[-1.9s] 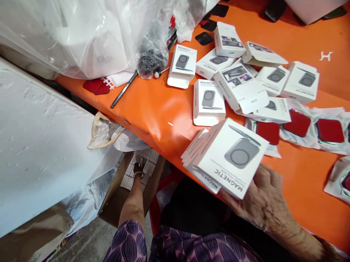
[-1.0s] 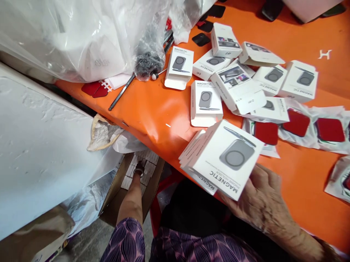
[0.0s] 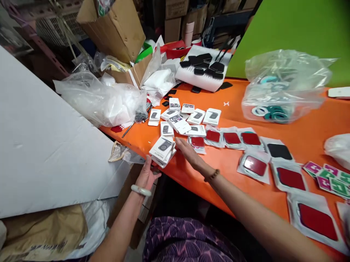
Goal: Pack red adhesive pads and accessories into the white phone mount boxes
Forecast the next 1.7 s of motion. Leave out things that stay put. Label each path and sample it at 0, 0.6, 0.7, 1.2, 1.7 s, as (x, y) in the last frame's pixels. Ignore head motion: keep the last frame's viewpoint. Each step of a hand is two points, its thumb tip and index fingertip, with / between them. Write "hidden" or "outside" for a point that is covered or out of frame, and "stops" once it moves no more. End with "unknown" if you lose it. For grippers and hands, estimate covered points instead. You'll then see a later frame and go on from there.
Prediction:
stack of white phone mount boxes: (162, 151) (170, 156) (177, 154) (185, 159) (187, 156)
left hand: (146, 153)/(155, 152) (178, 162)/(159, 149) (185, 168)/(160, 148) (194, 174)/(168, 146) (189, 172)/(181, 144)
right hand: (176, 140)/(171, 141) (180, 145)/(170, 143) (189, 142)/(177, 137) (200, 141)/(181, 138) (198, 139)/(183, 136)

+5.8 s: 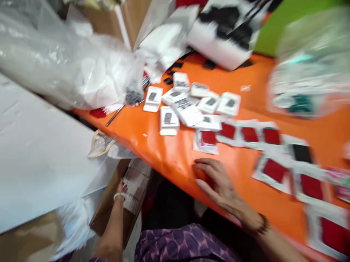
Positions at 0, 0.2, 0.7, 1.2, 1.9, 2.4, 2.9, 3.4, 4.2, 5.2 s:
white phone mount box: (188, 111) (188, 111) (188, 111) (188, 111) (209, 204) (196, 209) (186, 201) (198, 210) (230, 252) (234, 261)
red pad in clear sleeve: (207, 139) (207, 139) (207, 139) (207, 139) (207, 139) (202, 137) (204, 145) (227, 160) (231, 219) hidden
right hand: (196, 178)/(193, 168) (198, 182)/(196, 170) (330, 181)/(318, 172) (203, 120)/(206, 109) (241, 198)/(223, 193) (204, 130)/(201, 128) (202, 146)/(206, 132) (239, 154)/(228, 144) (232, 222)/(231, 213) (242, 252)/(227, 232)

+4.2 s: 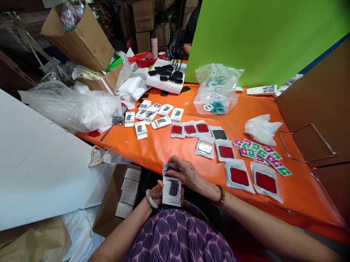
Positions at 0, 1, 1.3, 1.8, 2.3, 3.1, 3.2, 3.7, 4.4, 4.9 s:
white phone mount box: (172, 189) (176, 196) (177, 195) (177, 198) (176, 201) (152, 150) stops
white phone mount box: (141, 130) (141, 130) (141, 130) (141, 130) (141, 130) (140, 128) (140, 129) (168, 177) (160, 181) (160, 177)
red pad in clear sleeve: (177, 130) (177, 130) (177, 130) (177, 130) (177, 130) (177, 130) (177, 130) (177, 130) (175, 132) (177, 141)
left hand: (159, 181)/(183, 189) (174, 184)/(173, 185) (176, 181)/(171, 178) (175, 184)/(173, 184) (175, 193)/(173, 190) (155, 143)/(153, 140) (152, 141)/(150, 138) (164, 165)/(174, 173) (155, 174)/(166, 168) (154, 162)/(168, 169)
right hand: (167, 170)/(168, 167) (178, 188)/(177, 185) (180, 182)/(180, 179) (177, 184)/(178, 186) (177, 191)/(176, 190) (149, 130)/(148, 129) (152, 127)/(150, 127) (169, 157)/(165, 159) (174, 124)/(173, 126) (174, 137)/(172, 132)

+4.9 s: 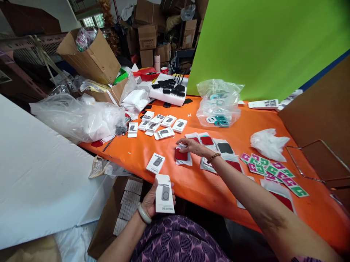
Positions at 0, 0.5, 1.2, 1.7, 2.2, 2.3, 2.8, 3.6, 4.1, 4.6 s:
white phone mount box: (165, 195) (181, 209) (191, 223) (190, 224) (189, 220) (190, 220) (187, 221) (187, 225) stops
red pad in clear sleeve: (182, 154) (181, 179) (189, 201) (188, 200) hidden hidden hidden hidden hidden hidden
left hand: (158, 178)/(173, 185) (168, 195)/(189, 202) (183, 213)/(199, 219) (185, 215)/(200, 217) (182, 215)/(200, 215) (185, 213)/(197, 214) (184, 207)/(183, 208) (186, 207)/(184, 208) (184, 205)/(181, 208) (184, 211)/(183, 212)
right hand: (179, 150)/(177, 145) (182, 174)/(179, 167) (189, 196)/(181, 191) (189, 204)/(181, 191) (191, 217)/(189, 207) (192, 215)/(189, 206) (191, 215)/(190, 209) (190, 210)/(190, 214) (186, 205)/(189, 211) (187, 208)/(188, 214)

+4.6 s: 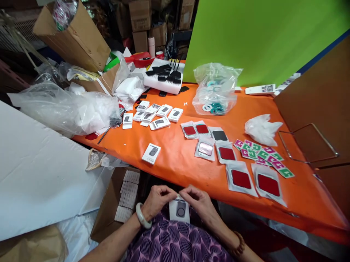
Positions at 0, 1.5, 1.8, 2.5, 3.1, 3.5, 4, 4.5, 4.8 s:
white phone mount box: (179, 209) (152, 150) stops
white phone mount box: (127, 120) (133, 117) (149, 118) (184, 140) (186, 162) (183, 159) (183, 182) (190, 204) (194, 201)
red pad in clear sleeve: (205, 149) (205, 149) (205, 149) (207, 148) (205, 147) (206, 149) (206, 172) (200, 176) (201, 179)
pile of open white boxes: (157, 114) (159, 116) (173, 120) (176, 119) stops
left hand: (177, 195)/(177, 196) (138, 123)/(136, 117) (153, 124)/(152, 118) (181, 147)/(186, 139) (188, 167)/(196, 151) (187, 155)/(184, 150) (178, 183)/(171, 173) (193, 198)/(200, 201) (199, 207)/(203, 198)
right hand: (180, 192)/(182, 197) (141, 117)/(141, 109) (161, 119)/(159, 112) (207, 145)/(206, 139) (203, 151)/(203, 142) (204, 152)/(206, 143) (208, 166)/(209, 161) (200, 173)/(202, 164) (200, 178)/(200, 170)

